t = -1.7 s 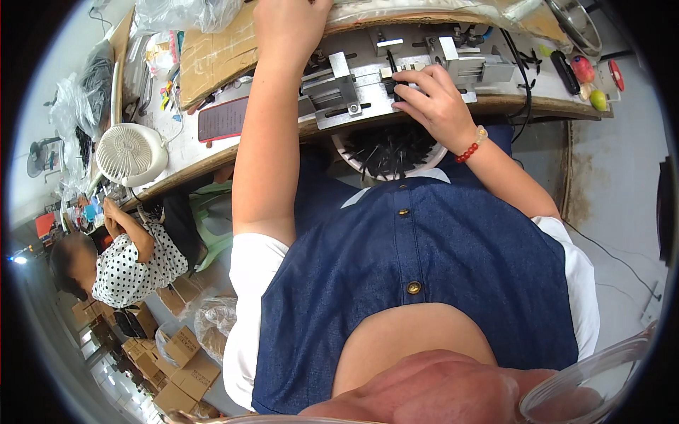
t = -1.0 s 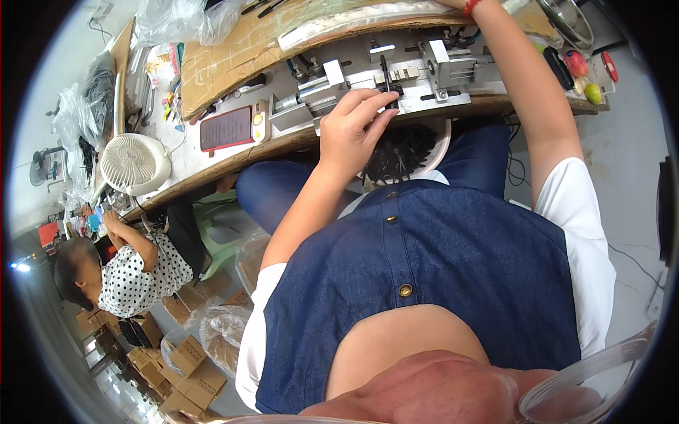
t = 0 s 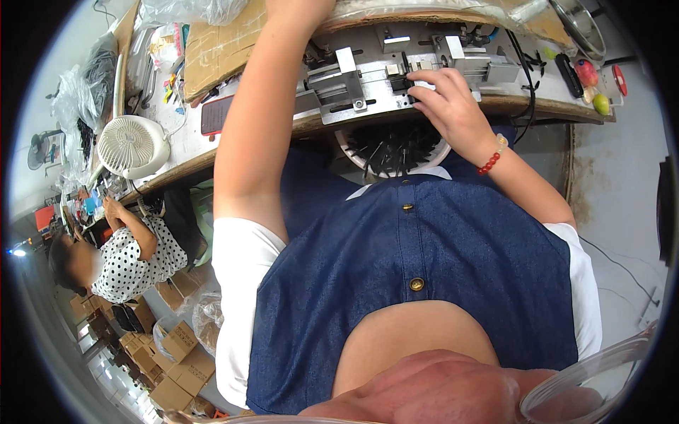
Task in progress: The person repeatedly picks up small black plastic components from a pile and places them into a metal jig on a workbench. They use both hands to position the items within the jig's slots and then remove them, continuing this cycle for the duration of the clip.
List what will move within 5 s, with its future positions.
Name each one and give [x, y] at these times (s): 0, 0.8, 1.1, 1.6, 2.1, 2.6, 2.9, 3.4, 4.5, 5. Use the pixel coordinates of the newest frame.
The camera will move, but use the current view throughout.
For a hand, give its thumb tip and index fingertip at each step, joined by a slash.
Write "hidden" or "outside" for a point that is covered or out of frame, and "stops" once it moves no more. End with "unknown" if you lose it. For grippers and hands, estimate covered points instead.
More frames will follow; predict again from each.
black plastic stem with round head: hidden outside [402, 75] [401, 62] hidden hidden hidden hidden hidden hidden
black plastic stem with round head: hidden hidden hidden outside [406, 71] [402, 63] hidden hidden hidden hidden
black plastic stem with round head: hidden hidden hidden hidden hidden hidden outside [388, 58] [410, 71] [413, 88]
left hand: outside outside [407, 106]/[409, 91] [411, 101]/[413, 79] outside outside outside [395, 92]/[398, 71] [417, 106]/[423, 91] [399, 69]/[396, 45]
right hand: [420, 105]/[414, 93] outside outside outside [417, 106]/[413, 94] [412, 103]/[409, 88] [509, 176]/[487, 124] [604, 364]/[623, 314] outside [460, 64]/[453, 50]

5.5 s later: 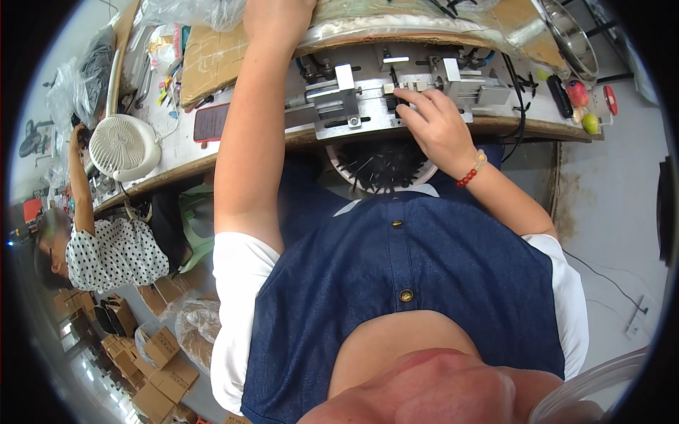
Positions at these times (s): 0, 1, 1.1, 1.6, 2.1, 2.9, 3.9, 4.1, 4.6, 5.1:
black plastic stem with round head: hidden [449, 20] [454, 46] [398, 82] hidden hidden hidden hidden hidden hidden
black plastic stem with round head: hidden hidden hidden hidden [392, 82] [397, 111] hidden hidden hidden hidden
black plastic stem with round head: hidden hidden hidden hidden hidden hidden hidden hidden [401, 84] [389, 76]
left hand: outside [411, 121]/[413, 103] [407, 105]/[412, 85] outside [395, 114]/[395, 98] [342, 14]/[334, 7] [395, 116]/[397, 101] [399, 116]/[400, 101] outside [355, 12]/[352, 3]
right hand: [412, 123]/[403, 110] [457, 32]/[452, 21] [455, 59]/[448, 41] [412, 120]/[402, 106] outside [426, 88]/[421, 70] outside outside [409, 115]/[408, 100] [397, 101]/[398, 86]

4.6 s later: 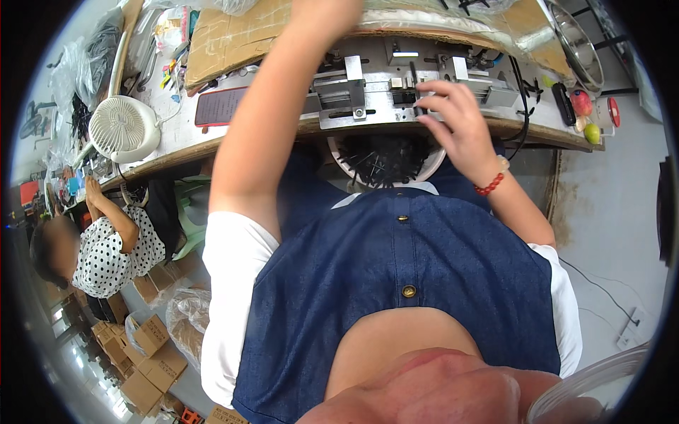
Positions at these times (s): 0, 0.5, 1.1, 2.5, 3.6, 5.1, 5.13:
black plastic stem with round head: [415, 85] [403, 76] hidden hidden hidden hidden hidden
black plastic stem with round head: hidden outside [403, 79] hidden hidden hidden hidden
black plastic stem with round head: hidden hidden hidden hidden hidden [429, 35] [426, 48]
left hand: outside [375, 9]/outside [411, 116]/[412, 101] [408, 115]/[410, 102] outside [408, 106]/[410, 83] [407, 101]/[408, 78]
right hand: [421, 116]/[421, 101] [409, 101]/[411, 86] outside outside [414, 117]/[408, 104] [442, 72]/[442, 54] [439, 84]/[439, 66]

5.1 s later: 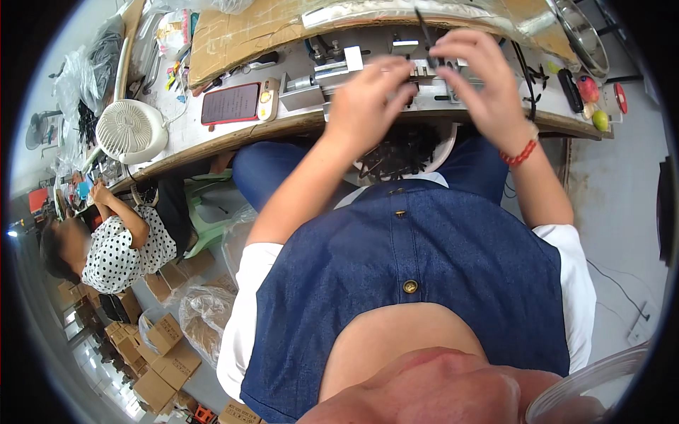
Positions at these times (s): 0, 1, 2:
left hand: [411, 90]/[411, 66] [410, 94]/[413, 78] [393, 130]/[394, 115]
right hand: [441, 71]/[440, 53] outside [422, 106]/[414, 93]

